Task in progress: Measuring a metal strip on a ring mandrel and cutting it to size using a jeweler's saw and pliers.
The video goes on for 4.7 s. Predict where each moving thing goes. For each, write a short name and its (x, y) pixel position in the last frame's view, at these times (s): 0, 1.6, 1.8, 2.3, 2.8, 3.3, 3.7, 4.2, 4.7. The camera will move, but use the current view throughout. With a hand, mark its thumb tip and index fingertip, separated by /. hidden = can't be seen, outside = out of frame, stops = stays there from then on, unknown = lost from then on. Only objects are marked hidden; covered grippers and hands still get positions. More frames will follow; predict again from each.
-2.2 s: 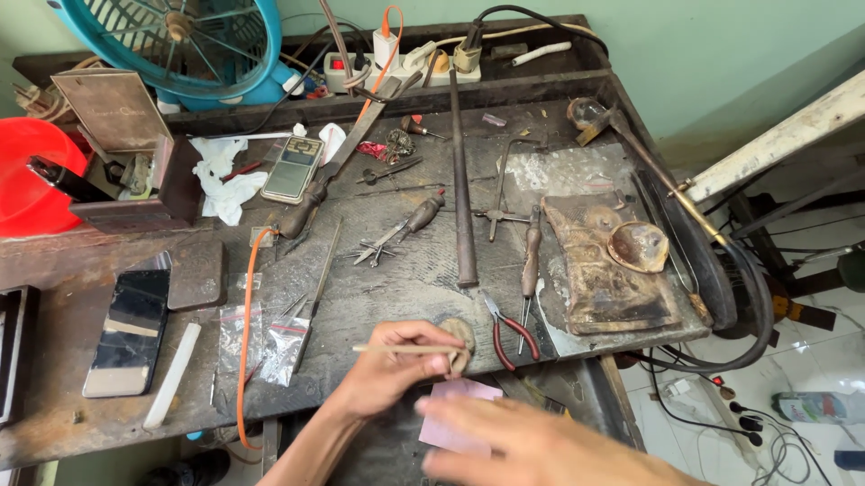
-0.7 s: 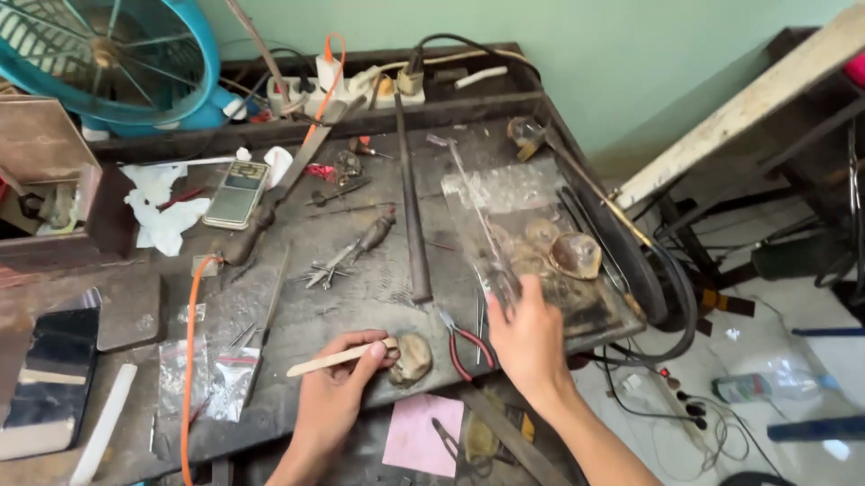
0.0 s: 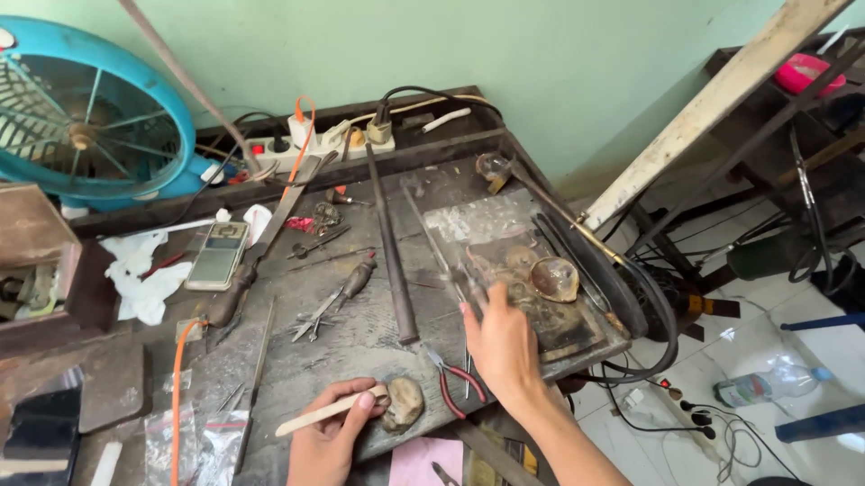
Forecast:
flat metal strip with curled end: (330, 410) (330, 416) (330, 415) (332, 415) (338, 424) (338, 432) (339, 440) stops
jeweler's saw with wooden handle: (445, 263) hidden hidden hidden (527, 441) (456, 442) (409, 442) (396, 444) (400, 444)
left hand: (370, 398)/(375, 386) (365, 402)/(373, 388) (364, 402)/(372, 389) (368, 405)/(372, 390) (376, 412)/(377, 396) (372, 415)/(375, 403) (373, 418)/(380, 413) stops

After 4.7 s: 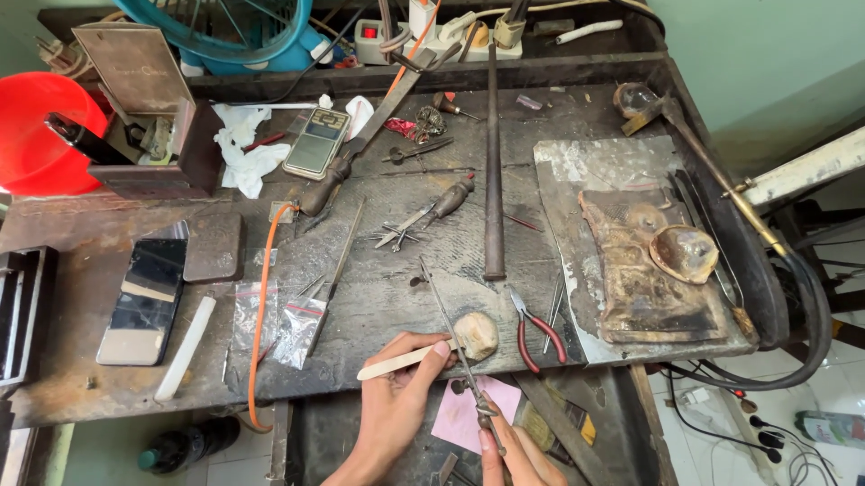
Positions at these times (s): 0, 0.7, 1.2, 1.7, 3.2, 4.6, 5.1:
jeweler's saw with wooden handle: (470, 379) (458, 381) (459, 379) (462, 379) (469, 376) (457, 383) (477, 412)
left hand: (447, 346)/(455, 348) (445, 348)/(443, 351) (439, 338)/(436, 368) stops
right hand: (484, 430)/(481, 401) (477, 455)/(470, 399) (468, 448)/(470, 398) (477, 451)/(472, 395) (486, 431)/(479, 397) (484, 438)/(478, 391) (501, 445)/(494, 435)

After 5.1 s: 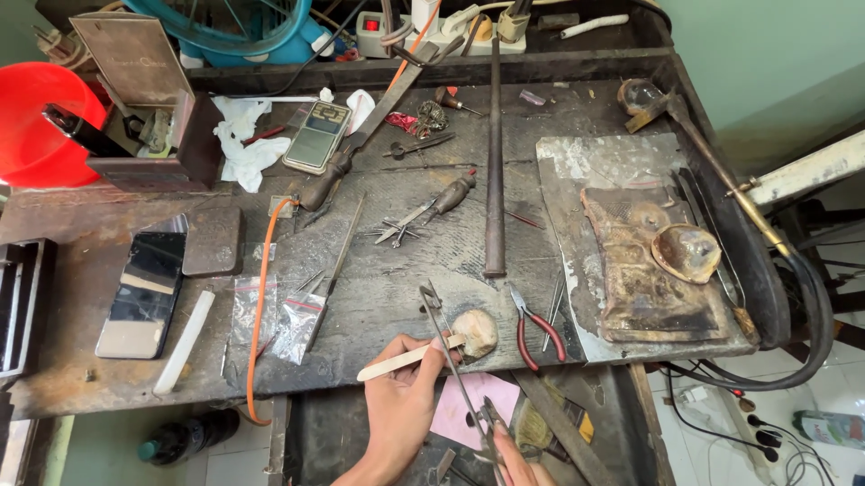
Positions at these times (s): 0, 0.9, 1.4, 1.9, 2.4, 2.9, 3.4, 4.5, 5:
flat metal strip with curled end: (408, 358) (405, 357) (408, 361) (406, 356) (399, 360) (424, 381) (431, 394) (416, 414) (413, 404)
jeweler's saw with wooden handle: (474, 408) (465, 370) (461, 388) (539, 405) (572, 329) stops
left hand: (440, 339)/(435, 368) (439, 340)/(437, 364) (439, 340)/(440, 366) (438, 340)/(437, 363) (434, 349)/(436, 361) (464, 377)/(453, 388) (481, 393)/(485, 373) (463, 430)/(470, 405) (457, 421)/(468, 399)
right hand: (499, 441)/(492, 430) (486, 425)/(480, 398) (481, 458)/(475, 410) (568, 433)/(575, 404) (601, 376)/(611, 348) (474, 393)/(487, 374) (487, 395)/(495, 374) outside/(392, 433) outside/(381, 426)

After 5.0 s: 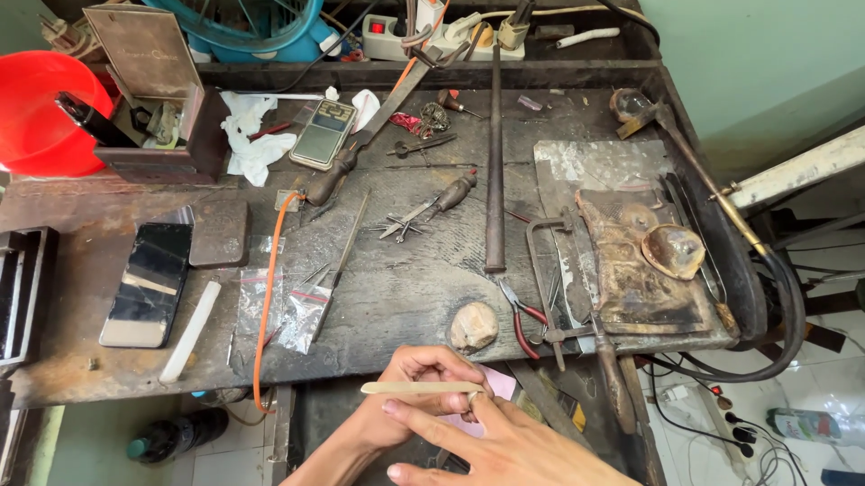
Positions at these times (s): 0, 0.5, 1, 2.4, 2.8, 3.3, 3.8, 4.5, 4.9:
flat metal strip with curled end: (424, 387) (425, 376) (427, 371) (427, 361) (428, 358) (428, 358) (409, 337) (416, 329) (415, 337)
jeweler's saw with wooden handle: (569, 317) (569, 317) (569, 317) (569, 317) (569, 317) (569, 317) (569, 317) (579, 318) (537, 368)
left hand: (467, 402)/(476, 383) (467, 397)/(475, 381) (467, 390)/(475, 376) (467, 384)/(475, 367) (469, 384)/(474, 366) (469, 383)/(473, 367) (449, 344)/(455, 324) (455, 331)/(454, 319) (453, 335)/(453, 325)
right hand: outside/(392, 410) (444, 485)/(390, 449) (457, 465)/(395, 460) (472, 461)/(393, 447) (473, 463)/(395, 445) (470, 458)/(392, 438) (533, 419)/(545, 351) (602, 369)/(615, 342) (522, 420)/(534, 380)

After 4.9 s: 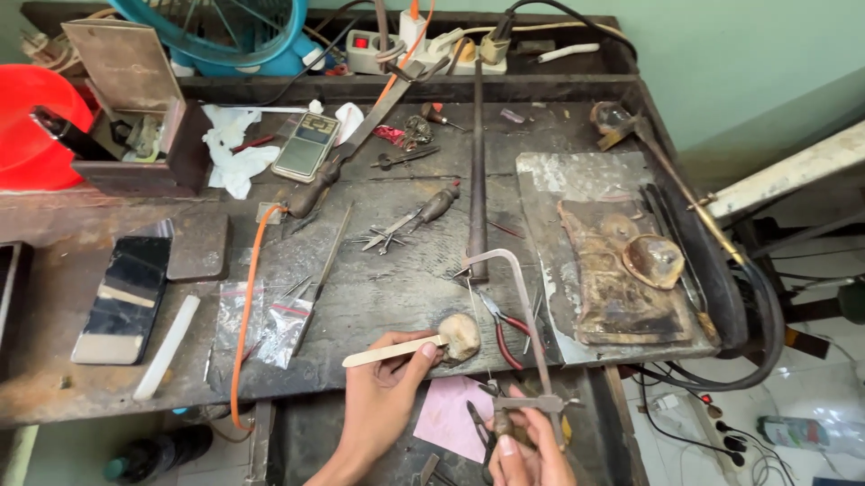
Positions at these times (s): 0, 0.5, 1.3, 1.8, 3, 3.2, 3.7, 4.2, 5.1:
flat metal strip with curled end: (395, 350) (393, 359) (389, 360) (390, 359) (390, 359) (390, 359) (391, 359) (389, 350) (387, 373)
jeweler's saw with wooden handle: (520, 379) (465, 383) (450, 375) (450, 380) (443, 361) (443, 362) (471, 413) (548, 327) (534, 322)
left hand: (433, 348)/(434, 337) (426, 341)/(431, 357) (424, 342)/(426, 365) (424, 342)/(428, 367) (424, 344)/(431, 356) (425, 344)/(430, 357) (424, 343)/(431, 359) (418, 342)/(427, 345) (433, 369)/(426, 384)
right hand: (505, 433)/(517, 392) (472, 422)/(462, 400) (461, 416)/(455, 388) (467, 433)/(460, 398) (457, 411)/(458, 389) (457, 412)/(456, 388) (479, 475)/(481, 440) (574, 368)/(583, 345) (437, 426)/(415, 401)

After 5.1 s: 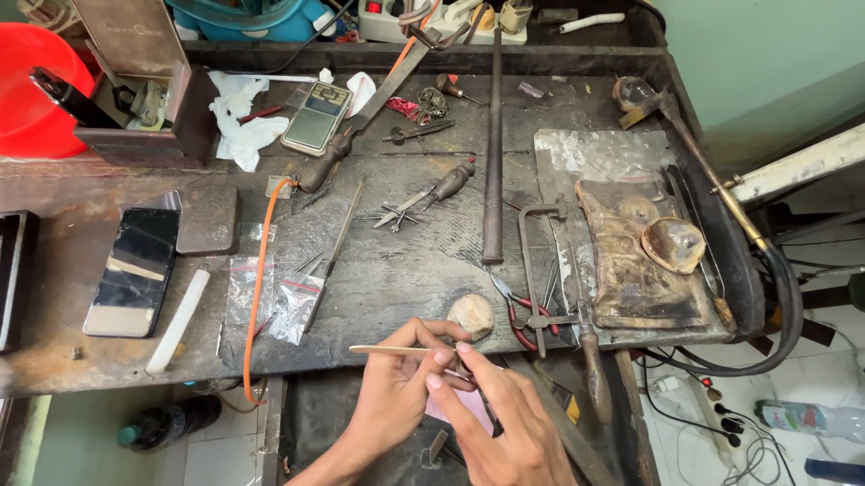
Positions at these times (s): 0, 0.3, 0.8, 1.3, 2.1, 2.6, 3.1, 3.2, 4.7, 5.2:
flat metal strip with curled end: (406, 351) (437, 334) (429, 398) (425, 396) (429, 376) (379, 305) (387, 305) (388, 300) (380, 334) (380, 334)
jeweler's saw with wooden handle: (554, 302) (554, 302) (554, 302) (554, 302) (554, 302) (554, 302) (556, 306) (560, 305) (589, 383) hidden
left hand: (451, 348)/(444, 363) (469, 380)/(462, 363) (474, 420)/(468, 394) (470, 416)/(466, 389) (474, 397)/(472, 378) (423, 313)/(425, 303) (421, 316)/(405, 291) (417, 314)/(381, 272) (251, 311)/(238, 296) (189, 336)/(176, 313)
right hand: (456, 405)/(435, 381) (458, 455)/(406, 434) outside/(386, 474) outside/(384, 469) (459, 458)/(396, 437) (591, 357)/(613, 325) (580, 349)/(594, 320) (588, 348)/(600, 322) (553, 430)/(570, 388) unknown

